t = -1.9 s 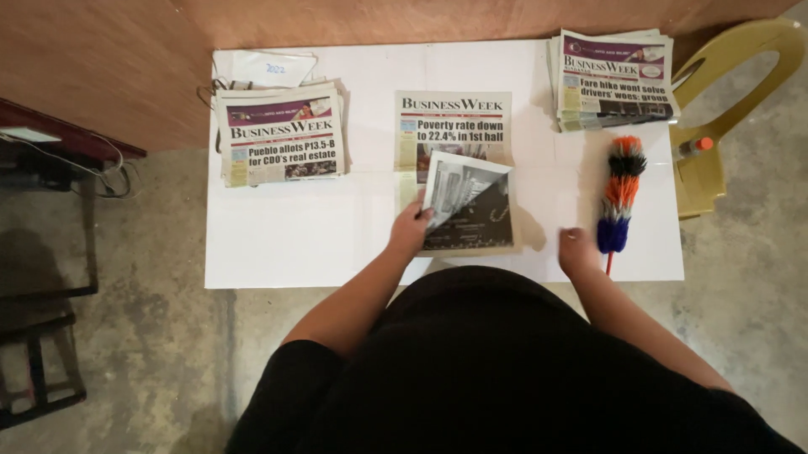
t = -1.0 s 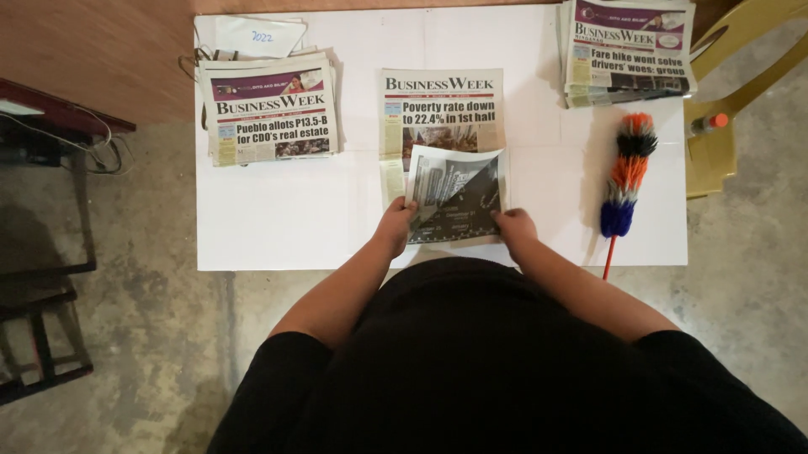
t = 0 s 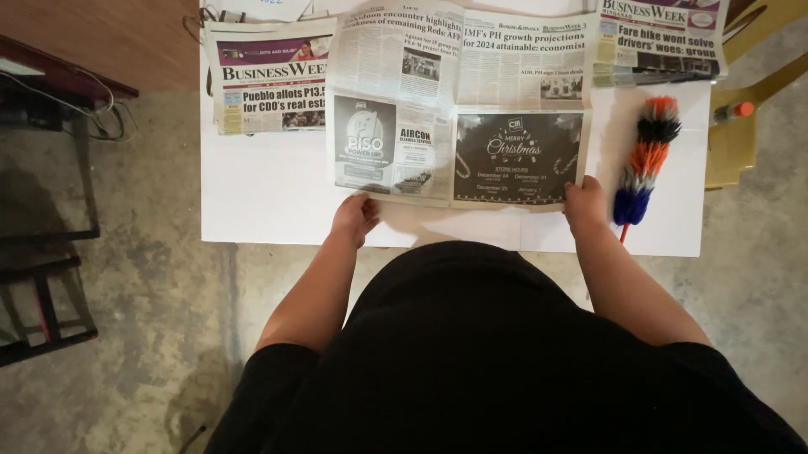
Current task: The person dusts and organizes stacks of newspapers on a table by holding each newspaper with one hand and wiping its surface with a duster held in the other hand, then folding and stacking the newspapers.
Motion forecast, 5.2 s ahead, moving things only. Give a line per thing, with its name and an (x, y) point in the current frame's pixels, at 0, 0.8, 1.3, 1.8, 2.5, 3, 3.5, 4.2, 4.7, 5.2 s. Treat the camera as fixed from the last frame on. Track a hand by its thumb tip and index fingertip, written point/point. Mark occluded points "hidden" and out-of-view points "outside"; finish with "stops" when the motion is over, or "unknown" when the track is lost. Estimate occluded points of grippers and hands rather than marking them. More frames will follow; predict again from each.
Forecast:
BusinessWeek newspaper with 'Poverty rate down' headline: (457, 108) (454, 116) (454, 114) (450, 111) (452, 116) (456, 118) (453, 120) (448, 120) (442, 125) (450, 125)
orange, black, grey and blue duster with red handle: (645, 165) (654, 164) (405, 187) (456, 28) (422, 36) (451, 149) (480, 109) (653, 187) (634, 170) (643, 165)
left hand: (365, 195)/(367, 197) (403, 237)/(404, 201) (400, 245)/(402, 211) (396, 249)/(403, 209) (405, 251)/(404, 211) (396, 240)/(407, 211) (399, 240)/(407, 213) (412, 219)/(408, 204) (478, 235)/(491, 199) (481, 217)/(488, 204)
right hand: (567, 183)/(568, 186) (616, 233)/(617, 234) (493, 185)/(476, 179) (503, 94)/(503, 86) (475, 91)/(473, 81) (525, 181)/(512, 176) (508, 190)/(512, 197) (619, 258)/(618, 263) (620, 245)/(627, 246) (623, 236)/(629, 236)

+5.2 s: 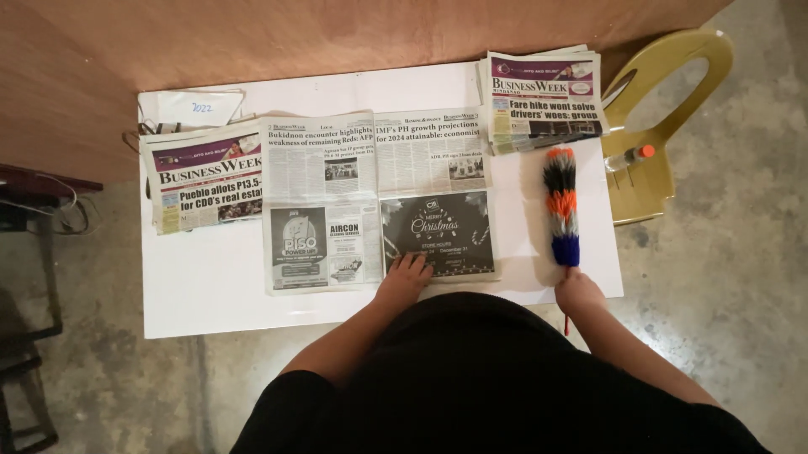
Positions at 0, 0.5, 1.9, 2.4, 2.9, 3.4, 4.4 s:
BusinessWeek newspaper with 'Poverty rate down' headline: (379, 198) (380, 198) (379, 189) (381, 191) (377, 192) (374, 193) (347, 215)
orange, black, grey and blue duster with red handle: (563, 212) (564, 210) (569, 208) (570, 206) (568, 206) (571, 201) (494, 242)
left hand: (422, 280)/(427, 266) (434, 275)/(437, 256) (424, 266)/(429, 266) (433, 263)/(427, 263) (420, 260)/(406, 263) (415, 248)/(414, 252) (329, 300)/(323, 290)
right hand: (563, 278)/(571, 277) (562, 279)/(573, 277) (560, 281)/(579, 276) (562, 280)/(583, 274) (562, 281)/(581, 276) (572, 272)/(583, 273) (550, 291)/(551, 286)

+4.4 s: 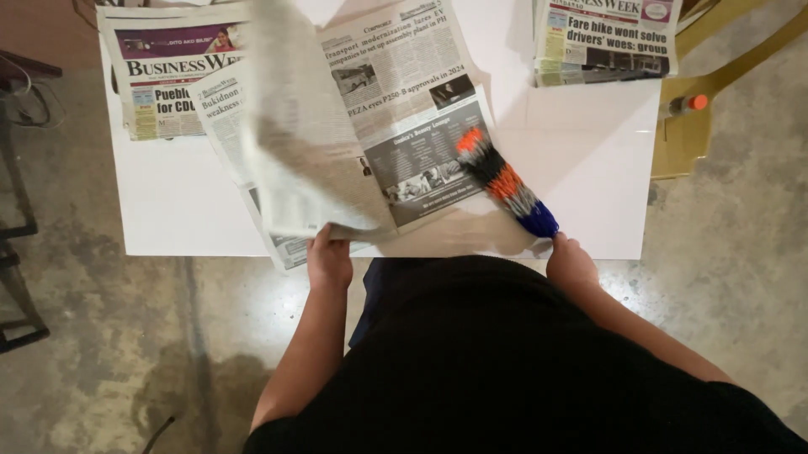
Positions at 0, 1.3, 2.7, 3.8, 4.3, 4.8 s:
BusinessWeek newspaper with 'Poverty rate down' headline: (353, 136) (409, 122) (405, 122) (404, 113) stops
orange, black, grey and blue duster with red handle: (510, 188) (530, 131) (348, 167) (440, 46) (369, 147) (494, 49)
left hand: (327, 228)/(320, 217) (356, 215)/(349, 178) (381, 234)/(378, 193) (384, 185)/(372, 142) (370, 206)/(357, 168) (366, 201)/(354, 163)
right hand: (560, 247)/(560, 242) (537, 214)/(537, 209) (423, 165)/(411, 162) (461, 129)/(464, 131) (446, 174)/(442, 164) (502, 141)/(505, 140)

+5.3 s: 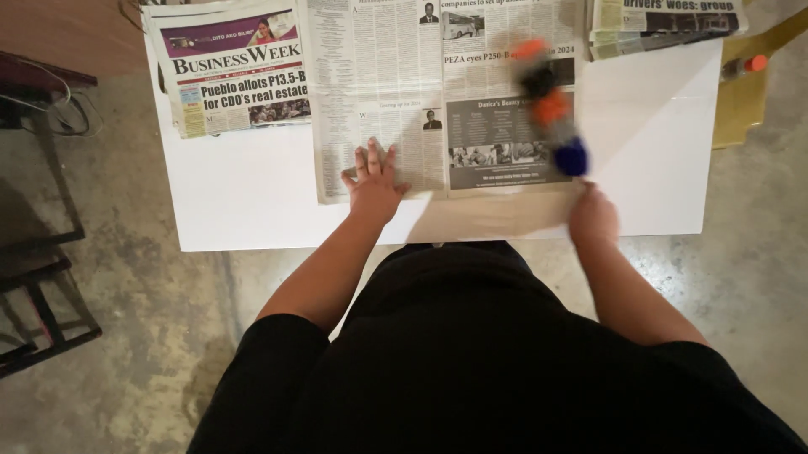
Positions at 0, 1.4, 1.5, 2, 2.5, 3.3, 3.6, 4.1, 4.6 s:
BusinessWeek newspaper with 'Poverty rate down' headline: (444, 96) (439, 87) (438, 85) (437, 82) (430, 87) (440, 100) (437, 97) (452, 89) (455, 85)
orange, black, grey and blue duster with red handle: (550, 112) (643, 132) stops
left hand: (408, 184)/(391, 146) (483, 187)/(494, 164) (482, 184)/(496, 161) (492, 178)/(492, 176) (499, 184)/(504, 173) (537, 190)/(540, 160) (482, 126)/(477, 122) (356, 140)/(355, 144) (348, 181)/(343, 183)
right hand: (585, 193)/(585, 186) (539, 125)/(549, 94) (551, 118)/(565, 91) (561, 111)/(578, 89) (561, 122)/(561, 136) (555, 111)/(555, 127) (571, 101)/(558, 113) (581, 120)/(585, 128) (590, 121)/(597, 132)

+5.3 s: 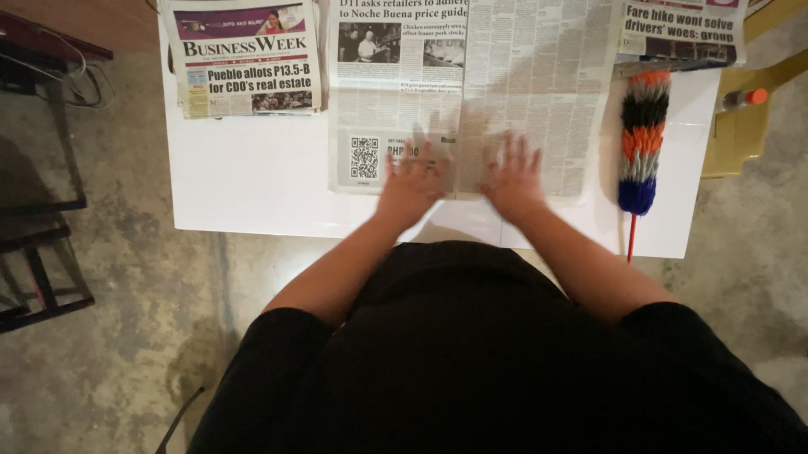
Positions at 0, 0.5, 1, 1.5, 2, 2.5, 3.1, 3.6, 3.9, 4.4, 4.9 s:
orange, black, grey and blue duster with red handle: (643, 148) (643, 148) (668, 146) (401, 83) (441, 54) (421, 114) (596, 13) (600, 147) (693, 162) (656, 143) (645, 137)
left hand: (446, 195)/(451, 158) (415, 201)/(400, 164) (412, 221)/(400, 180) (408, 225)/(400, 185) (407, 232)/(401, 188) (407, 233)/(402, 187) (404, 232)/(401, 188) (404, 220)/(404, 182) (390, 185)/(376, 162) (366, 171)/(326, 157) (361, 159)/(355, 148)
right hand: (478, 187)/(491, 153) (528, 183)/(547, 150) (628, 201)/(648, 201) (488, 145)/(491, 145) (535, 92)/(529, 85) (511, 172)/(508, 167) (601, 126)/(606, 120) (611, 241)/(613, 235) (646, 253)/(649, 250) (631, 233)/(640, 231) (559, 175)/(587, 160)

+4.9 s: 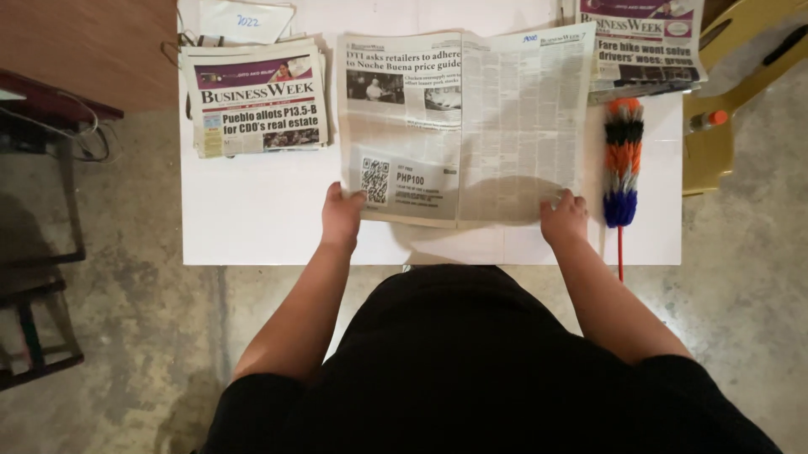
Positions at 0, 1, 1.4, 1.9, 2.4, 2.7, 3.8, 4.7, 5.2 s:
BusinessWeek newspaper with 'Poverty rate down' headline: (462, 129) (457, 135) (456, 138) (437, 136) (443, 146) (461, 135) (627, 42) (579, 34) (579, 34)
left hand: (363, 193)/(357, 185) (432, 162)/(409, 141) (397, 154)/(390, 151) (422, 136)/(416, 135) (423, 159)/(422, 146) (412, 159)/(419, 151) (372, 248)/(365, 205) (243, 136)/(194, 140) (244, 143)/(200, 143)
right hand: (545, 202)/(568, 187) (539, 195)/(530, 191) (524, 208)/(527, 197) (468, 158)/(487, 112) (464, 158)/(459, 153) (487, 174)/(484, 173) (609, 70)/(603, 67) (446, 206)/(448, 171) (463, 236)/(455, 200)

